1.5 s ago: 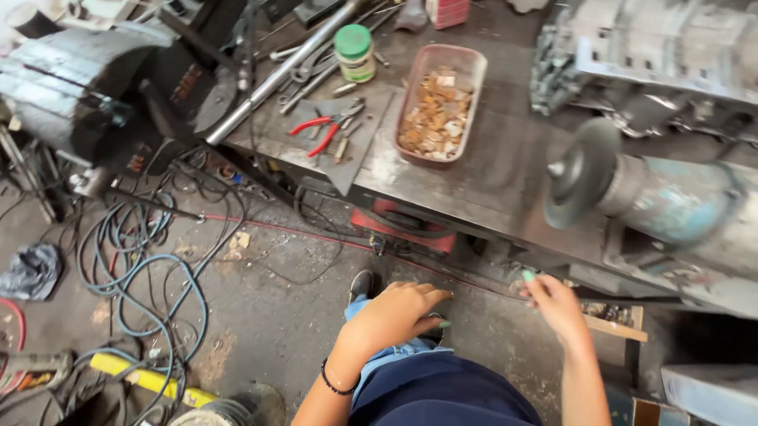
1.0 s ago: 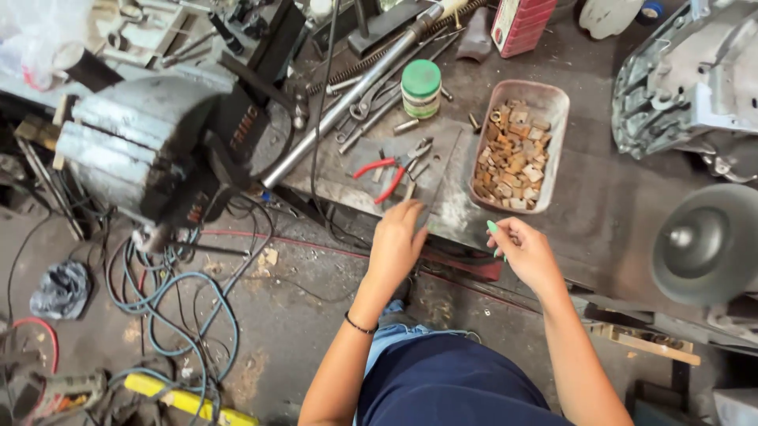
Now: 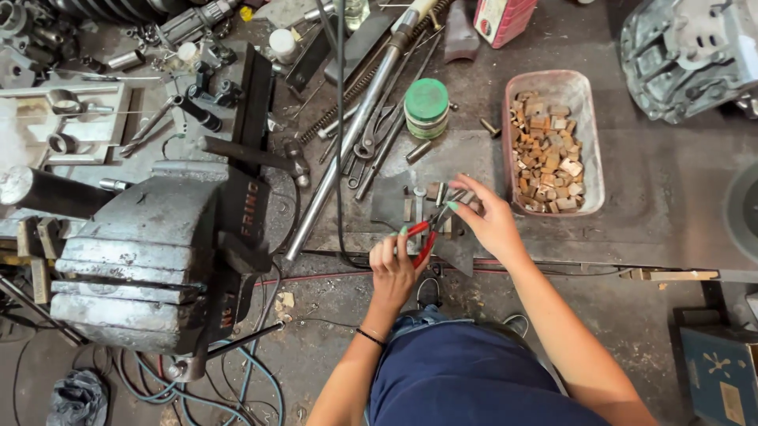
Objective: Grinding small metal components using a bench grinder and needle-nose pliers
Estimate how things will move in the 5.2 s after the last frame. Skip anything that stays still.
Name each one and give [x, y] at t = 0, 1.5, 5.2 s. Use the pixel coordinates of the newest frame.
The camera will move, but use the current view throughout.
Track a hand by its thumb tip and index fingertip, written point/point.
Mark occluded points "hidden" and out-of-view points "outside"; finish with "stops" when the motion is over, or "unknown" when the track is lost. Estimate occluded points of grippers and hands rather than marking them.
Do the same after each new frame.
red-handled pliers: [429, 231] [386, 256] [588, 142]
left hand: [430, 253]/[402, 234] [381, 261]/[367, 261] unknown
right hand: [453, 206]/[459, 175] [451, 214]/[453, 186] [556, 158]/[562, 161]

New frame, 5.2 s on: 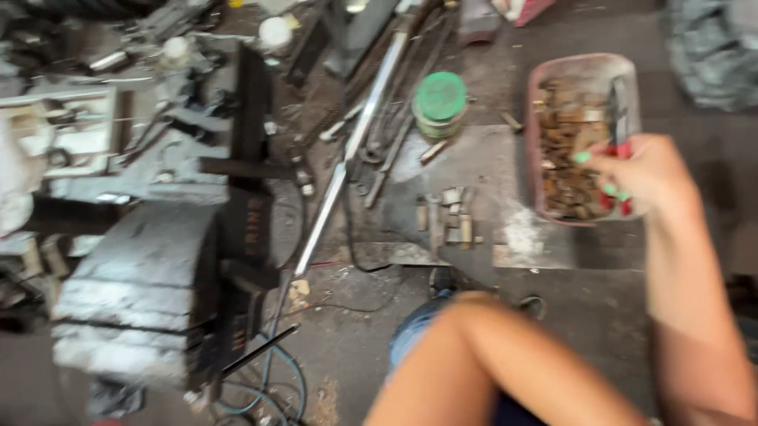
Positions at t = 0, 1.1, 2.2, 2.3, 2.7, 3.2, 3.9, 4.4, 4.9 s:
red-handled pliers: [619, 140] [568, 256] [652, 304] [684, 327] outside outside outside outside outside
small flat rusty metal piece: hidden [566, 211] [621, 242] [645, 254] outside outside [749, 269] outside outside
right hand: [582, 158]/[589, 160] [554, 264]/[549, 264] [625, 308]/[627, 316] [643, 333]/[649, 332] [751, 421]/outside outside outside/[748, 370] outside outside

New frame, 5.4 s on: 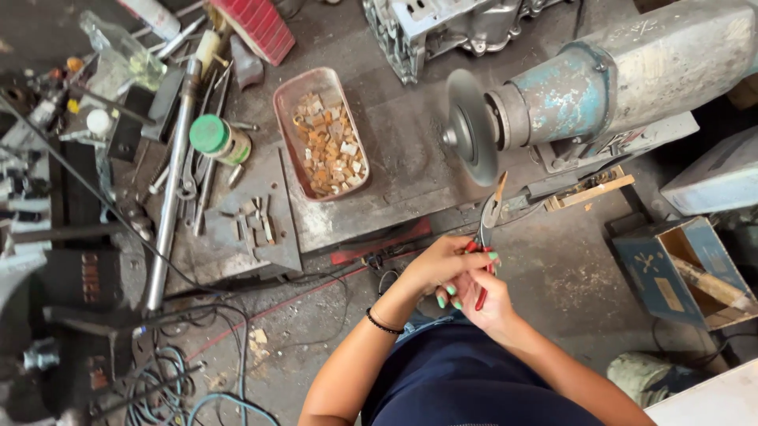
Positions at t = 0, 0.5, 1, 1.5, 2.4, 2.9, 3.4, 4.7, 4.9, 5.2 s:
red-handled pliers: [483, 240] [453, 232] [451, 233] [450, 233] [447, 229] [459, 215] [449, 218] [446, 266] [473, 274] [487, 291]
small flat rusty metal piece: [501, 185] [486, 194] [497, 193] [496, 191] [484, 193] [506, 181] [495, 192] [495, 226] [510, 227] [478, 251]
left hand: [502, 267]/[492, 271] [457, 252]/[448, 255] [452, 254]/[440, 255] [449, 257]/[436, 256] [447, 249]/[438, 251] [449, 239]/[439, 216] [437, 249]/[429, 223] [418, 303]/[419, 255] [430, 311]/[432, 266] [430, 278]/[440, 246]
right hand: [474, 265]/[451, 270] [442, 245]/[421, 248] [439, 244]/[417, 244] [439, 244]/[417, 240] [437, 240]/[413, 243] [413, 239]/[419, 232] [406, 237]/[407, 233] [424, 268]/[417, 271] [444, 274]/[440, 276] [482, 293]/[488, 288]

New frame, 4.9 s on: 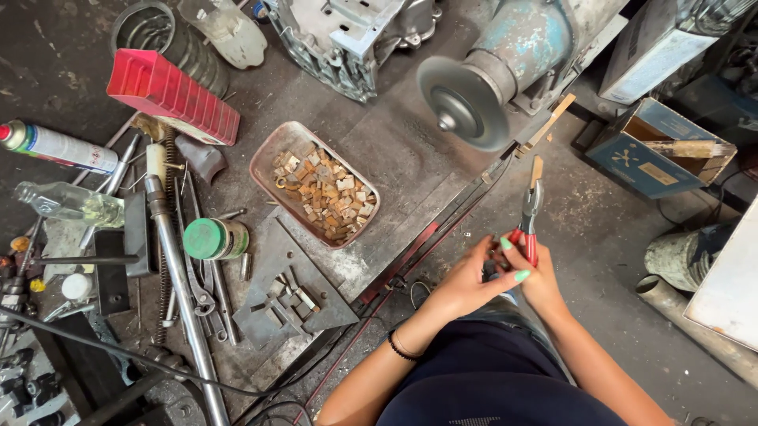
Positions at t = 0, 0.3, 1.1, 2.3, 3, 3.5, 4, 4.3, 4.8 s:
red-handled pliers: [527, 227] [545, 237] [482, 246] [481, 242] [529, 188] [519, 193] [525, 188] [517, 193] [512, 200]
small flat rusty metal piece: [537, 169] [515, 207] [433, 247] [446, 219] [508, 147] [495, 155] [502, 148] [494, 156] [486, 165]
left hand: [523, 276]/[488, 240] [509, 245]/[494, 215] [426, 259]/[432, 250] [441, 235]/[436, 215] [472, 245]/[463, 230] [466, 242]/[457, 229] stops
right hand: [502, 242]/[497, 247] [541, 241]/[545, 234] [496, 245]/[497, 230] [485, 257]/[486, 247] [521, 200]/[524, 213] [515, 207]/[519, 216] [520, 201]/[523, 212] [515, 207]/[519, 217] [512, 216]/[516, 220]

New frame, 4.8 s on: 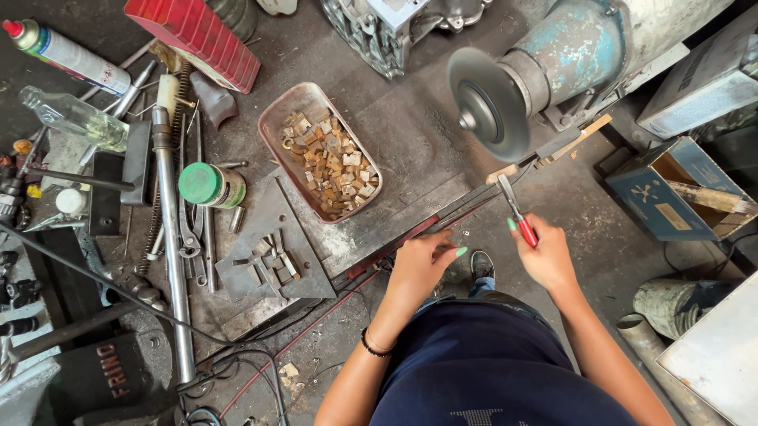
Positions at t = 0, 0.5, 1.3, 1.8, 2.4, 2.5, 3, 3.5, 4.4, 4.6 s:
red-handled pliers: [518, 217] [515, 264] [475, 250] [481, 248] [536, 227] [541, 226] [534, 221] [532, 222] [507, 224] [502, 225]
small flat rusty metal piece: [501, 174] [484, 259] [447, 218] [453, 211] [527, 179] [528, 176] [514, 175] [510, 176] [520, 163] [520, 167]
left hand: [459, 251]/[453, 232] [470, 231]/[492, 219] [445, 203]/[439, 196] [452, 203]/[445, 198] [565, 241]/[551, 232] [574, 241]/[565, 230] [572, 236]/[567, 225] [569, 234]/[564, 220] [522, 232]/[505, 240] [516, 232]/[498, 236]
right hand: [514, 233]/[517, 237] [503, 262]/[497, 254] [479, 267]/[475, 252] [481, 262]/[477, 253] [523, 237]/[527, 243] [532, 235]/[534, 238] [539, 237]/[539, 238] [541, 234]/[538, 236] [497, 251]/[492, 238] [492, 247]/[486, 233]

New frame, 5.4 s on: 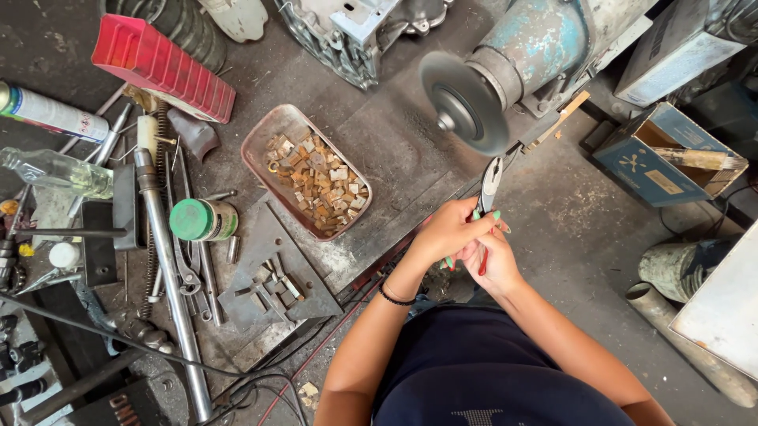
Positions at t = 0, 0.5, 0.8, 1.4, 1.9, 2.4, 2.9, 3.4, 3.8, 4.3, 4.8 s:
red-handled pliers: [484, 212] [511, 254] [503, 257] [491, 242] [500, 231] [500, 233] [501, 236] [520, 203] [448, 221] [403, 210] [381, 205]
small flat rusty metal piece: [497, 163] [508, 209] [490, 219] [448, 219] [448, 233] [450, 233] [452, 233] [475, 186] [412, 219] [341, 263] [386, 240]
left hand: [499, 228]/[487, 236] [485, 224]/[495, 220] [479, 227]/[483, 215] [436, 226]/[436, 208] [435, 234]/[438, 226] [436, 233]/[440, 226] [441, 234]/[444, 223] [458, 213]/[452, 192] [402, 219]/[400, 212] [343, 262]/[335, 254] [368, 261]/[370, 264]
right hand: [473, 226]/[468, 225] [514, 262]/[502, 284] [511, 268]/[501, 292] [484, 259]/[482, 238] [511, 243]/[510, 204] [508, 241]/[510, 209] [511, 242]/[515, 215] [527, 225]/[535, 203] [461, 233]/[455, 202] [420, 215]/[410, 199] [396, 230]/[390, 203]

